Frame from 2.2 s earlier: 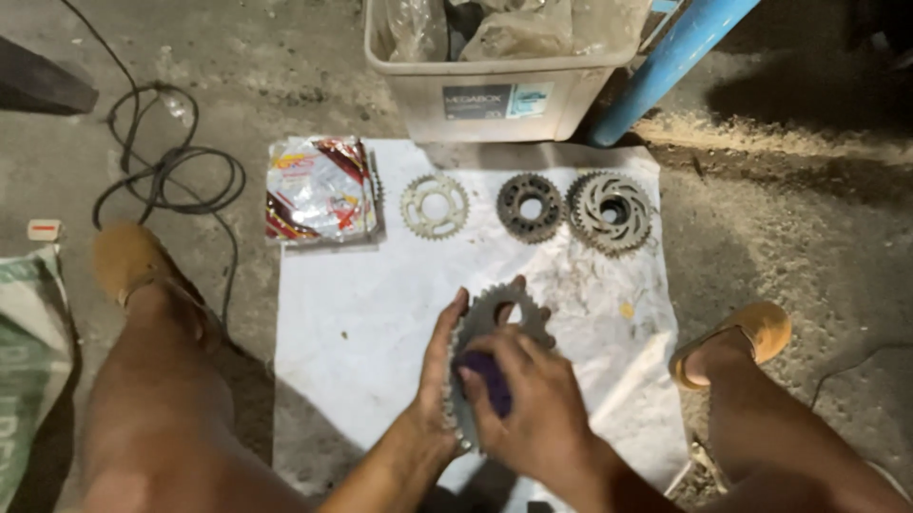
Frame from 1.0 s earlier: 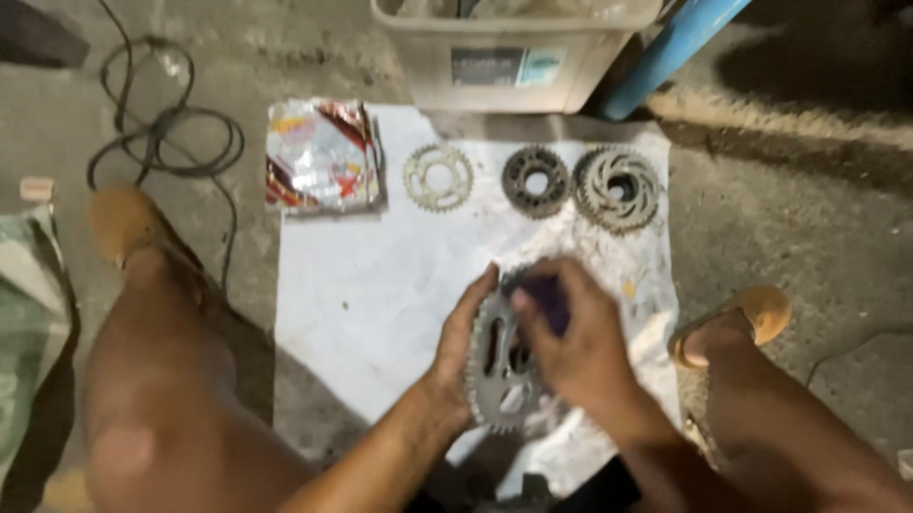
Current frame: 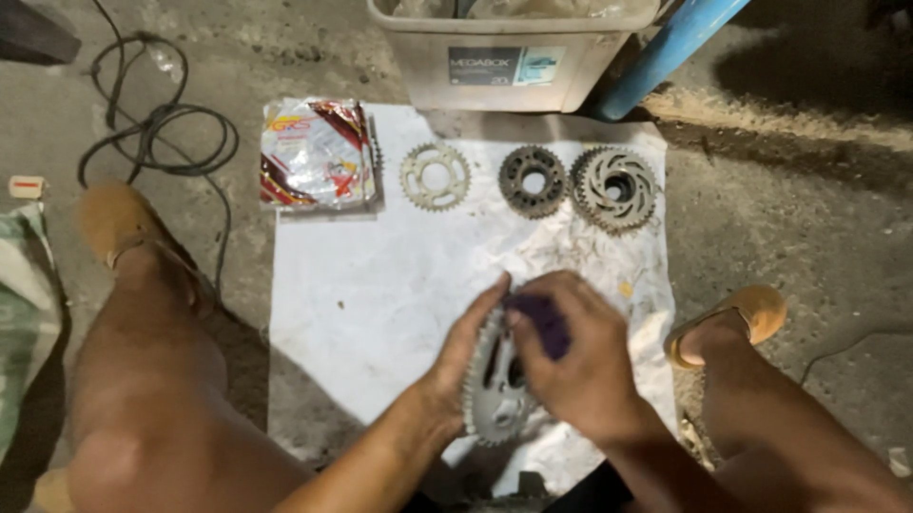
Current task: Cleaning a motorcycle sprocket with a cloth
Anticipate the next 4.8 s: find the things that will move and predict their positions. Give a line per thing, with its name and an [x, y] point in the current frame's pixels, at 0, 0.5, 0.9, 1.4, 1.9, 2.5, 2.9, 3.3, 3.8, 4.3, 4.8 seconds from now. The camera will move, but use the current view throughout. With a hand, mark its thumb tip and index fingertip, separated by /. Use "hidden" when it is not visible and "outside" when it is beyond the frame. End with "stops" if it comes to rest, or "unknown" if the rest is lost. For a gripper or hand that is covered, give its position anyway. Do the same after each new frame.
large silver sprocket with oval slots: [501, 365] [504, 344] [506, 336] [507, 355] [506, 355] [497, 360] [499, 351] [489, 349] [505, 367] [516, 355] [497, 368]
purple cloth: [542, 322] [496, 376] [513, 372] [536, 351] [541, 325] [534, 341] [512, 366] [513, 303] [528, 305] [496, 353] [519, 311]
left hand: [502, 286]/[529, 322] [479, 264]/[517, 296] [451, 251]/[520, 282] [462, 261]/[545, 286] [452, 264]/[534, 285] [482, 288]/[533, 272] [457, 275]/[528, 273] [442, 273]/[513, 257] [472, 288]/[522, 305] [475, 280]/[528, 290] [472, 293]/[530, 288]
right hand: [521, 318]/[521, 301] [477, 376]/[470, 354] [490, 370]/[491, 343] [518, 349]/[512, 328] [519, 321]/[521, 297] [512, 338]/[517, 318] [488, 360]/[493, 337] [494, 348]/[511, 280] [520, 302]/[524, 284] [482, 348]/[479, 325] [506, 309]/[509, 289]

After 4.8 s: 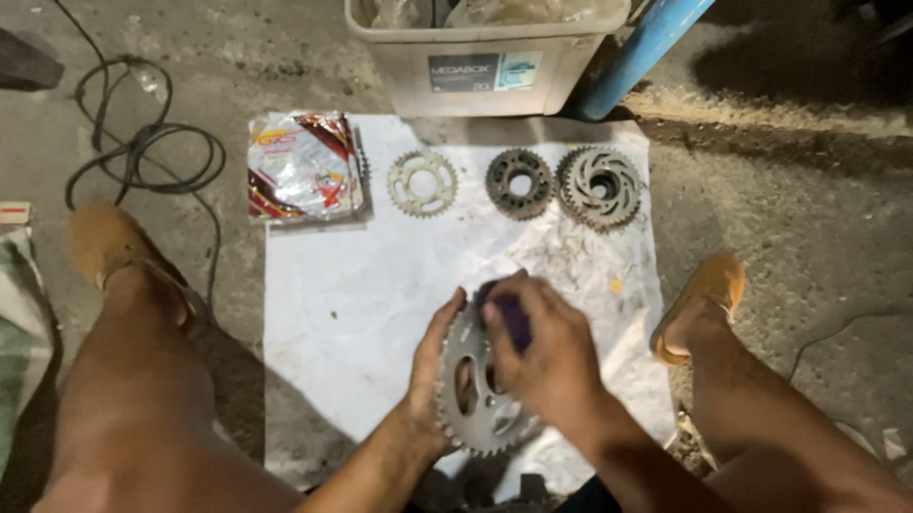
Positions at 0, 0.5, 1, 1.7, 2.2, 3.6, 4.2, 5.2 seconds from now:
large silver sprocket with oval slots: [488, 370] [486, 358] [485, 342] [481, 340] [486, 348] [477, 327] [482, 338] [485, 342]
purple cloth: [506, 313] [550, 277] [491, 340] [487, 356] [507, 356] [524, 317] [522, 302] [566, 277]
left hand: [460, 298]/[517, 291] [444, 286]/[514, 268] [423, 275]/[494, 255] [427, 266]/[503, 252] [438, 264]/[516, 258] [433, 270]/[484, 243] [446, 278]/[496, 250] [436, 279]/[503, 256]
right hand: [494, 313]/[496, 293] [536, 273]/[541, 258] [473, 335]/[476, 313] [466, 356]/[460, 335] [488, 352]/[479, 329] [506, 298]/[506, 290] [505, 298]/[505, 288] [551, 259]/[554, 236]

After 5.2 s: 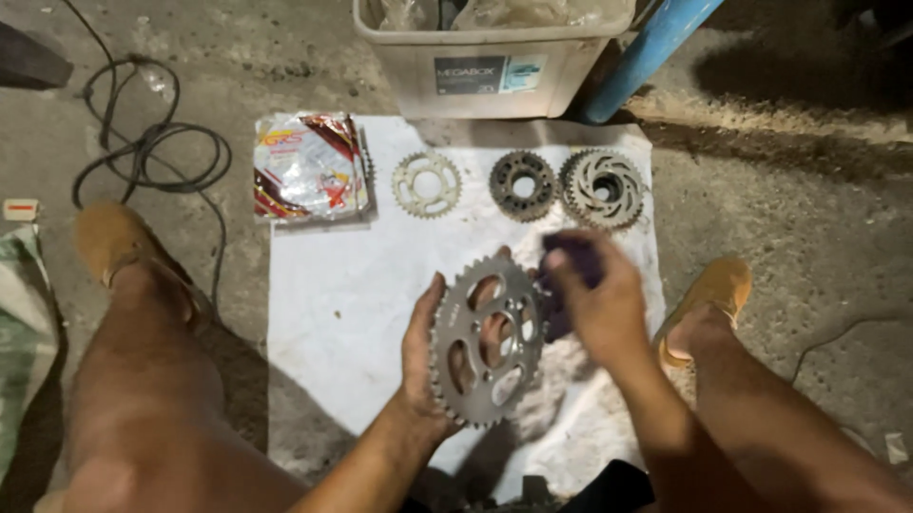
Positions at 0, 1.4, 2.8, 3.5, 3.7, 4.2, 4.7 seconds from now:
large silver sprocket with oval slots: [488, 341] [492, 346] [495, 290] [495, 296] [513, 304] [509, 291] [532, 309]
purple cloth: [569, 278] [524, 296] [524, 299] [567, 288] [632, 277] [600, 258] [572, 257]
left hand: [440, 278]/[507, 256] [467, 274]/[523, 253] [477, 222]/[485, 218] [437, 223]/[442, 256] [407, 223]/[465, 243] [409, 236]/[488, 235] [454, 236]/[546, 225]
right hand: [554, 260]/[557, 237] [499, 294]/[505, 279] [484, 317]/[506, 282] [543, 306]/[532, 287] [619, 265]/[583, 244] [576, 232]/[572, 223] [542, 269]/[540, 232]

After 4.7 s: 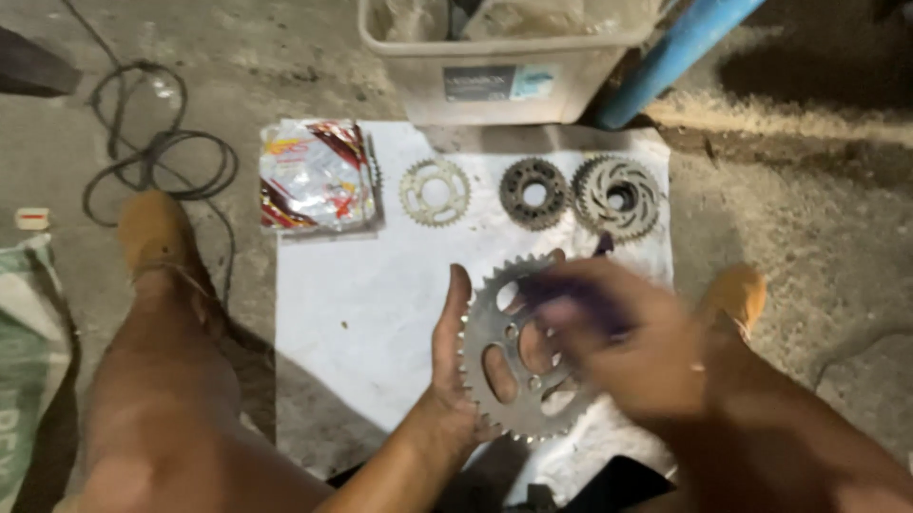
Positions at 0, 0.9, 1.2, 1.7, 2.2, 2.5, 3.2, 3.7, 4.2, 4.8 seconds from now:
large silver sprocket with oval slots: [535, 348] [520, 375] [526, 380] [515, 380] [507, 375] [513, 378] [511, 377] [519, 365] [512, 353] [498, 353]
purple cloth: [578, 304] [540, 333] [527, 365] [527, 345] [520, 353] [525, 359] [557, 335] [625, 320] [573, 312] [539, 337]
left hand: [455, 267]/[552, 259] [508, 375]/[485, 301] [484, 298]/[538, 329] [490, 298]/[531, 329] [486, 294]/[535, 311] [486, 292]/[530, 329] [468, 295]/[530, 284] [462, 274]/[549, 269] [445, 277]/[519, 251] [446, 282]/[509, 256]
right hand: [545, 316]/[545, 273] [513, 349]/[519, 309] [500, 372]/[493, 339] [513, 355]/[522, 315] [509, 358]/[507, 330] [502, 354]/[508, 334] [526, 342]/[525, 313] [603, 296]/[613, 280] [549, 311]/[560, 293] [510, 338]/[516, 322]

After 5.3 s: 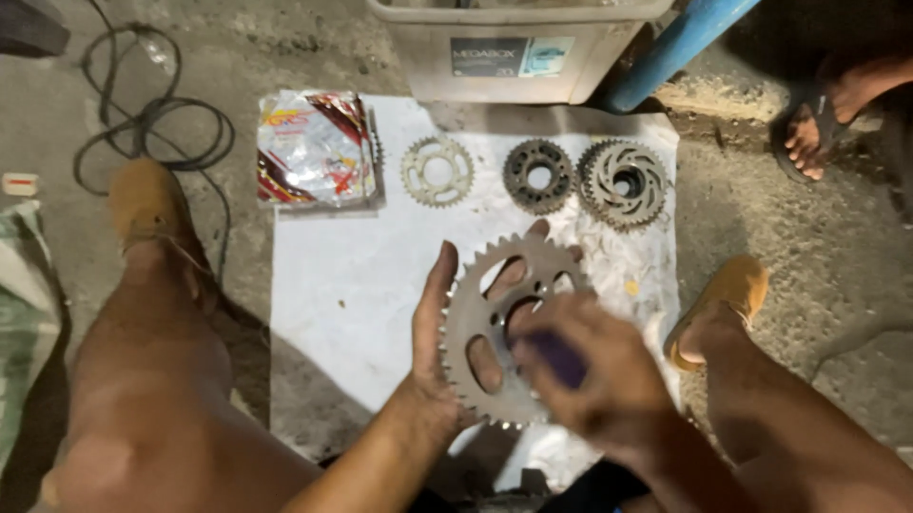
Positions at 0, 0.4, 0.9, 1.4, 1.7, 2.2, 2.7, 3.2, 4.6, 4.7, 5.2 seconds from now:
large silver sprocket with oval slots: [519, 329] [515, 340] [506, 299] [477, 287] [470, 289] [480, 293] [493, 294] [484, 291] [513, 334] [508, 329] [521, 346]
purple cloth: [553, 355] [549, 378] [568, 356] [551, 352] [539, 355] [533, 373] [524, 365] [549, 350] [533, 378] [533, 383] [543, 365]
left hand: [444, 251]/[539, 235] [451, 252]/[543, 235] [418, 244]/[492, 240] [374, 241]/[477, 193] [374, 245]/[473, 192] [399, 243]/[492, 204] [412, 237]/[498, 220] [396, 236]/[487, 213] [456, 258]/[521, 277] [450, 252]/[503, 284] [470, 273]/[521, 275]
right hand: [518, 360]/[520, 340] [527, 379]/[515, 351] [527, 357]/[530, 339] [518, 340]/[527, 321] [503, 356]/[513, 354] [501, 392]/[498, 364] [493, 350]/[497, 327] [522, 338]/[526, 317] [503, 364]/[509, 341] [503, 373]/[508, 347] [508, 354]/[520, 335]

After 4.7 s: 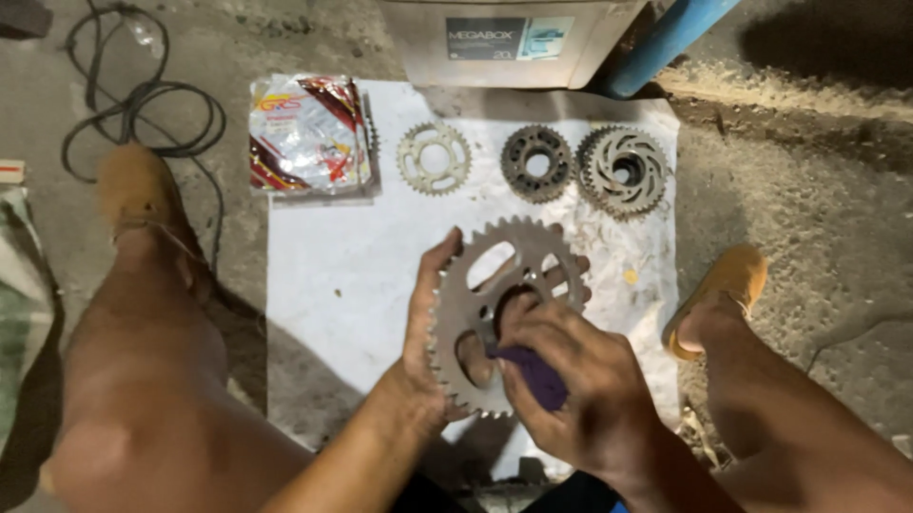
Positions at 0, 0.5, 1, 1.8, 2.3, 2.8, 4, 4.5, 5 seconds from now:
large silver sprocket with oval slots: [508, 318] [521, 336] [512, 313] [500, 314] [512, 312] [505, 297] [519, 323] [515, 321] [510, 317]
purple cloth: [534, 373] [543, 355] [525, 349] [513, 357] [559, 305] [570, 274] [563, 273] [569, 273] [554, 285]
left hand: [449, 240]/[503, 272] [469, 261]/[521, 264] [451, 248]/[516, 257] [446, 259]/[512, 258] [442, 264]/[505, 251] [438, 245]/[505, 240] [463, 273]/[515, 275] [476, 275]/[530, 257] [461, 268]/[518, 259]
right hand: [502, 363]/[508, 336] [508, 343]/[520, 325] [492, 327]/[502, 311] [485, 344]/[486, 322] [528, 302]/[539, 280] [540, 273]/[548, 245] [527, 278]/[532, 261] [538, 274]/[543, 258] [529, 282]/[534, 261]

